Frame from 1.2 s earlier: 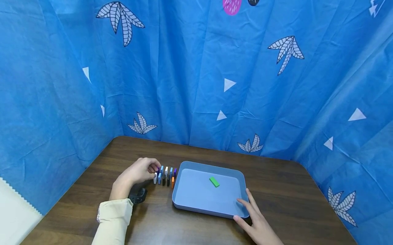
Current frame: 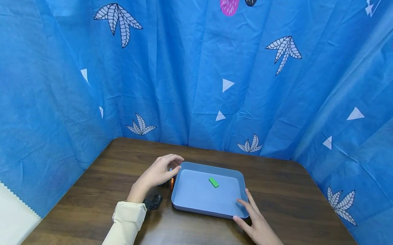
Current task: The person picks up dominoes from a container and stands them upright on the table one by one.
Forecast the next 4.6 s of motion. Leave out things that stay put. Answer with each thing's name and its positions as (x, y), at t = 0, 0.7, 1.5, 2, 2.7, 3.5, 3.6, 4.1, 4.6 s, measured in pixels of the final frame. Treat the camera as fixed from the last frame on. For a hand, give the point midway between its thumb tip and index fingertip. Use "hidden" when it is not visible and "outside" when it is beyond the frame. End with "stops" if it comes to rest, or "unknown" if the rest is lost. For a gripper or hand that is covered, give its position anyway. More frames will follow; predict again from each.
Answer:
left hand: (181, 167) (191, 169) (208, 176) (217, 182) (220, 187) stops

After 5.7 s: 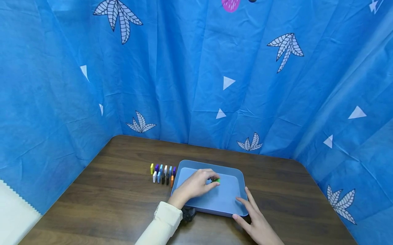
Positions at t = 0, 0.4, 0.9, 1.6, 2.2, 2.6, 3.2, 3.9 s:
green domino: (217, 180) (215, 178) (208, 173) (188, 163) (173, 161) (160, 161) (150, 166) (150, 175)
left hand: (220, 184) (216, 182) (210, 176) (188, 165) (172, 161) (159, 160) (148, 164) (148, 174)

